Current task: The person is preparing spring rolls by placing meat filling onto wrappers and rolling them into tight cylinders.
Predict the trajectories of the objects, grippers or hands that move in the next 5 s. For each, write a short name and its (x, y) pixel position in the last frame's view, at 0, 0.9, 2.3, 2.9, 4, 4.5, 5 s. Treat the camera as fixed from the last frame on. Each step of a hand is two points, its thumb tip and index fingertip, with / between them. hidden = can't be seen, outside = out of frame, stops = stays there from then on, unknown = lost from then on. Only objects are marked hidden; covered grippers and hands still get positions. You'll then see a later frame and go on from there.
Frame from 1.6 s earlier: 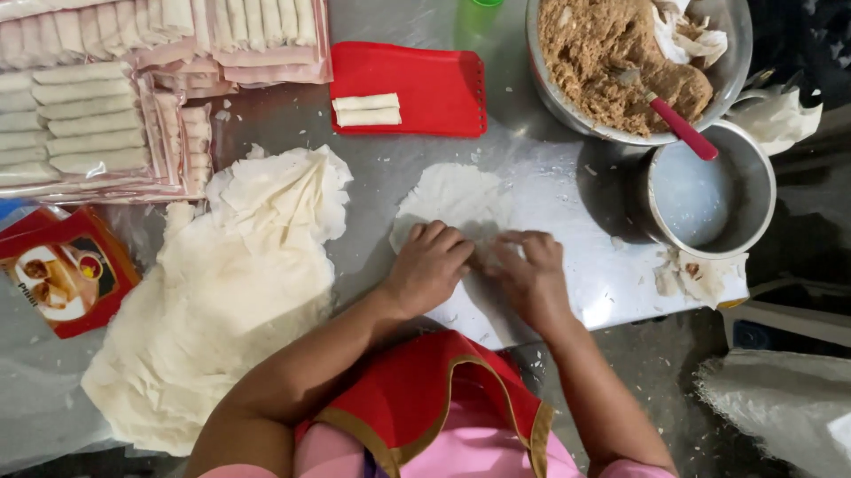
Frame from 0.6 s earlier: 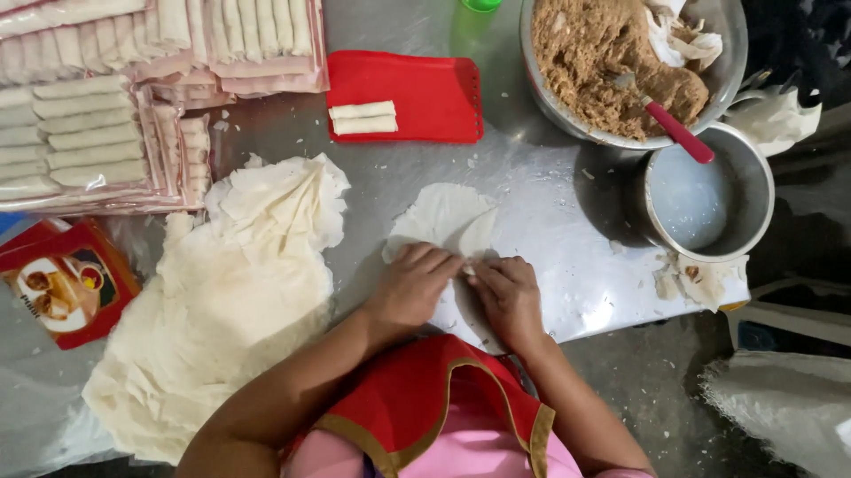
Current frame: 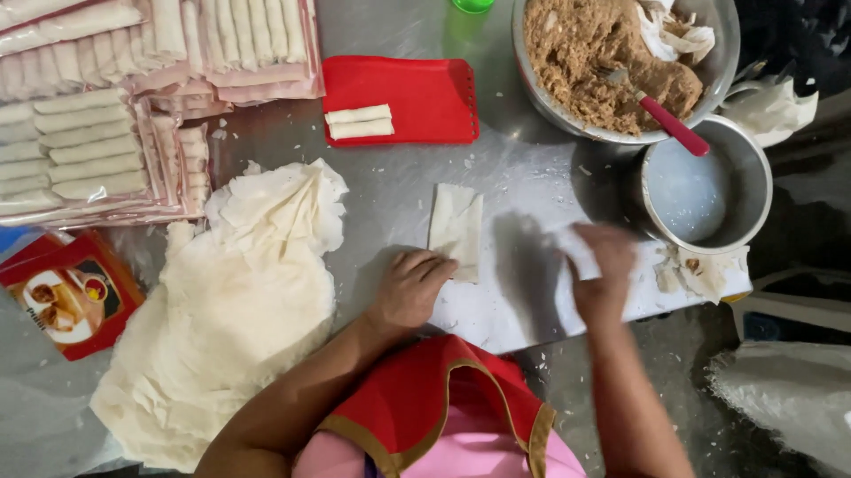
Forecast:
white spring roll wrapper / roll: (456, 234) (455, 236) (463, 222) (462, 233) (456, 204) (382, 104) (353, 100)
left hand: (446, 275)/(459, 265) (440, 279)/(450, 267) (458, 242)/(457, 235) (454, 234)/(454, 234) (440, 201)/(444, 171) (374, 173)/(342, 127) (371, 178)/(346, 134)
right hand: (563, 247)/(571, 234) (464, 229)/(473, 192) (467, 227)/(475, 223) (469, 236)/(472, 233) (470, 216)/(467, 197) (404, 112)/(402, 99) (375, 94)/(362, 81)

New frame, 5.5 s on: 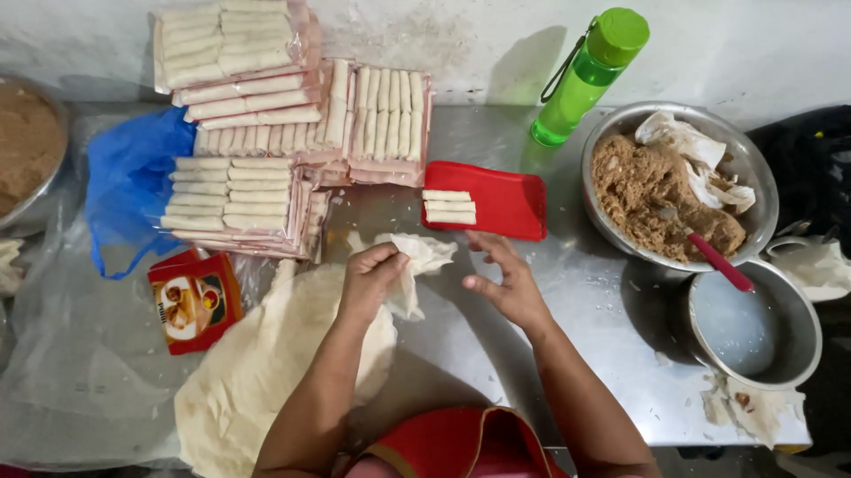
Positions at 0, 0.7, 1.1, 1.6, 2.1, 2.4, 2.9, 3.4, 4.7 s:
white spring roll wrapper / roll: (412, 266) (428, 295) (488, 317) (520, 322) stops
red-handled metal utensil: (702, 247) (702, 247) (702, 247) (702, 247) (691, 226) (708, 211) (706, 270) (593, 377) (641, 298)
left hand: (408, 255)/(407, 264) (378, 298)/(322, 224) (476, 326)/(470, 311) (495, 388)/(510, 358) (488, 372)/(487, 375) (487, 364)/(489, 368) (476, 371)/(491, 371) (497, 369)/(497, 369) (500, 359)/(501, 359)
right hand: (462, 282)/(469, 235) (423, 299)/(436, 290) (511, 315)/(517, 312) (602, 323)/(617, 298) (698, 241)/(690, 231) (732, 234)/(722, 215) (740, 301)/(702, 303) (607, 391)/(588, 375) (652, 325)/(640, 299)

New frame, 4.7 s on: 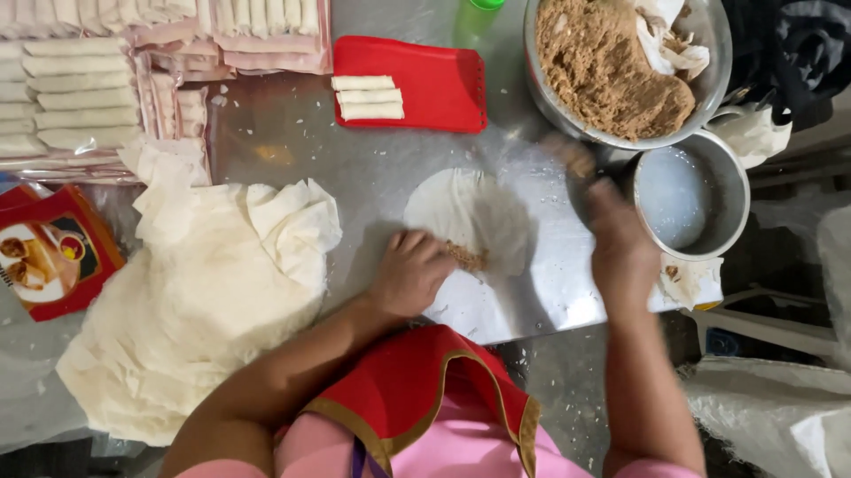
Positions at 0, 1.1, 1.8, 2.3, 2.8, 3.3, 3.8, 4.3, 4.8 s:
red-handled metal utensil: (593, 186) (652, 119) stops
left hand: (450, 268)/(451, 267) (473, 265)/(473, 268) (412, 249)/(417, 246) (446, 253)/(461, 237) (457, 242)/(462, 236) (456, 237)/(464, 223) (454, 218)/(462, 217) (458, 224)/(464, 220) (463, 208)/(463, 212)
right hand: (604, 214)/(593, 187) (490, 253)/(499, 245) (463, 266)/(467, 247) (468, 262)/(474, 250) (470, 237)/(476, 227) (472, 252)/(480, 241) (481, 222)/(489, 216) (470, 235)/(475, 220) (480, 217)/(480, 214)

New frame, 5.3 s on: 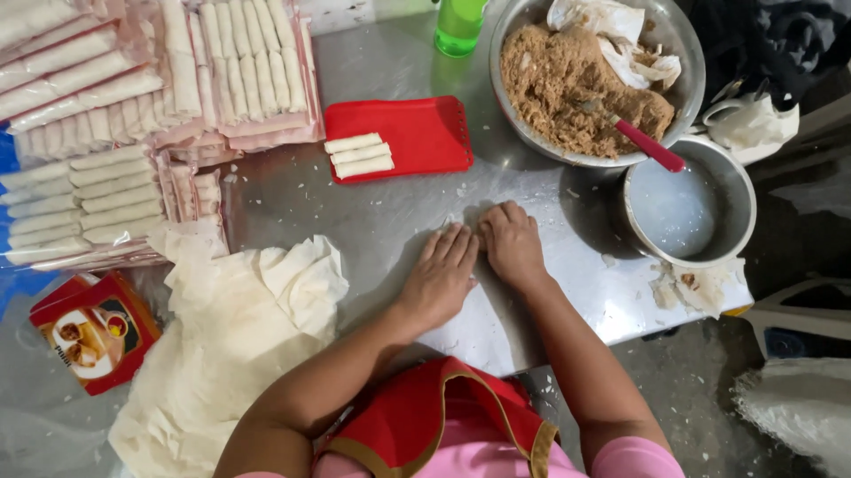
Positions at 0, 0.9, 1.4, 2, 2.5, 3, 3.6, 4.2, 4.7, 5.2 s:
white spring roll wrapper / roll: (352, 142) (352, 142) (352, 142) (361, 148) (374, 157) stops
white spring roll wrapper / roll: (476, 235) (462, 215) (437, 176) (368, 139) (376, 145) stops
white spring roll wrapper / roll: hidden hidden hidden hidden hidden (327, 278) (420, 262) (452, 245) stops
red-handled metal utensil: (630, 131) (630, 131) (630, 131) (630, 131) (630, 131) (630, 131) (630, 131) (620, 132) (641, 145) (608, 156)
red rectangular tray: (398, 137) (398, 137) (404, 139) (404, 141) (415, 143) stops
white spring roll: (364, 166) (364, 166) (364, 166) (370, 173) (378, 182) stops
white spring roll: (360, 154) (360, 154) (360, 154) (366, 160) (377, 169) stops
left hand: (473, 281)/(475, 240) (382, 187)/(365, 125) (376, 187)/(353, 116) (337, 144)/(318, 103) (308, 144)/(301, 116) (342, 266)/(342, 255) (363, 202)/(363, 183) (433, 303)/(433, 301) (425, 299)/(435, 296) (425, 295)/(437, 292)
right hand: (483, 225)/(486, 224) (482, 227)/(476, 208) (454, 183)/(454, 175) (396, 138)/(386, 109) (429, 154)/(440, 114) (399, 287)/(406, 217) (471, 231)/(469, 236) (628, 156)/(643, 129) (649, 154)/(642, 136) (613, 168)/(608, 149)

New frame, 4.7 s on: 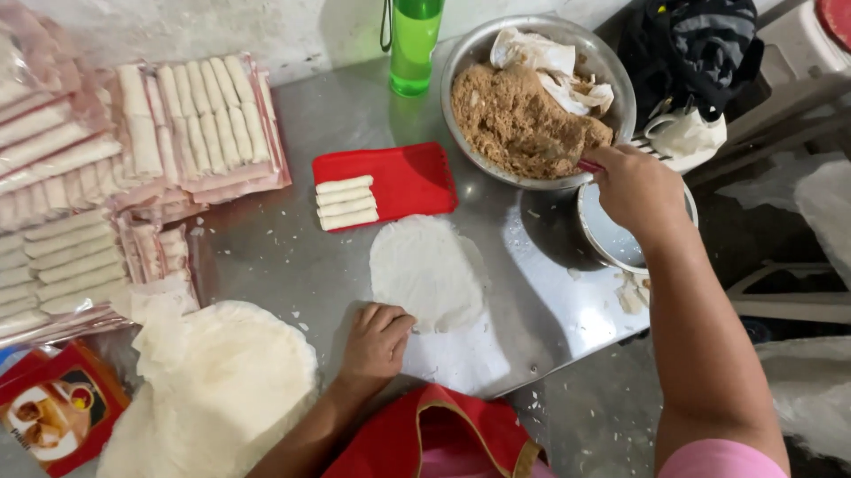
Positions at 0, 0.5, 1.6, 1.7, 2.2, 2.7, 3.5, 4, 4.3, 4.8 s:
red-handled metal utensil: (589, 166) (561, 178) (472, 311) (468, 307) (476, 315) (480, 313) (525, 233) (537, 171) stops
left hand: (405, 330)/(414, 326) (404, 327)/(415, 322) (403, 333)/(408, 334) (405, 332)/(410, 333) (404, 332)/(413, 326) (404, 333)/(415, 320) (402, 336)/(413, 324) (408, 328)/(413, 327) (405, 280)/(410, 275) (417, 308)/(427, 304)
right hand: (596, 174)/(588, 158) (566, 190)/(559, 173) (486, 325)/(467, 311) (483, 322)/(463, 306) (493, 331)/(475, 313) (500, 327)/(479, 315) (543, 259)/(528, 241) (446, 304)/(454, 246) (474, 278)/(466, 256) (452, 308)/(455, 301)

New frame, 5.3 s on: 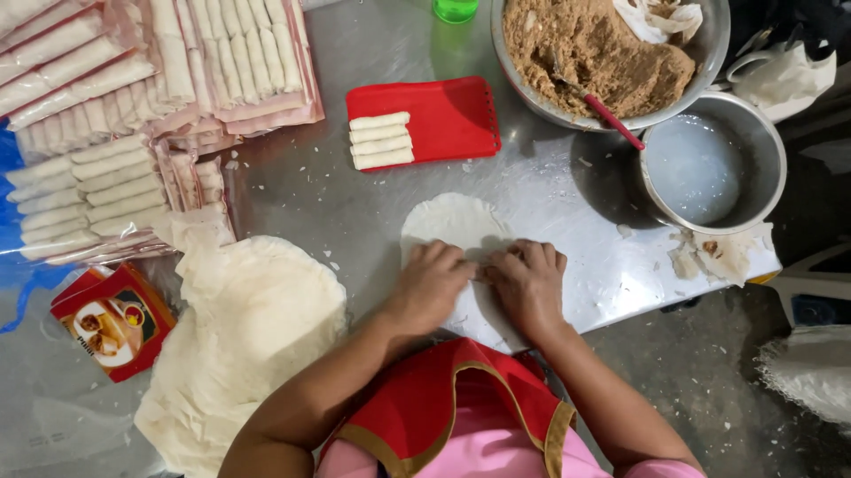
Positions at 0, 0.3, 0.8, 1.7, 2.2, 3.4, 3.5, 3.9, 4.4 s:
left hand: (465, 280)/(475, 274) (469, 275)/(479, 264) (444, 274)/(454, 267) (445, 282)/(459, 260) (449, 286)/(454, 248) (451, 240)/(451, 242) (450, 231)/(449, 233) (457, 243)/(458, 235) (453, 225)/(452, 229)
right hand: (488, 269)/(494, 263) (496, 284)/(509, 279) (455, 280)/(459, 261) (497, 254)/(505, 217) (457, 229)/(455, 196) (470, 244)/(477, 242) (471, 233)/(478, 232) (462, 249)/(469, 233) (469, 223)/(471, 221)

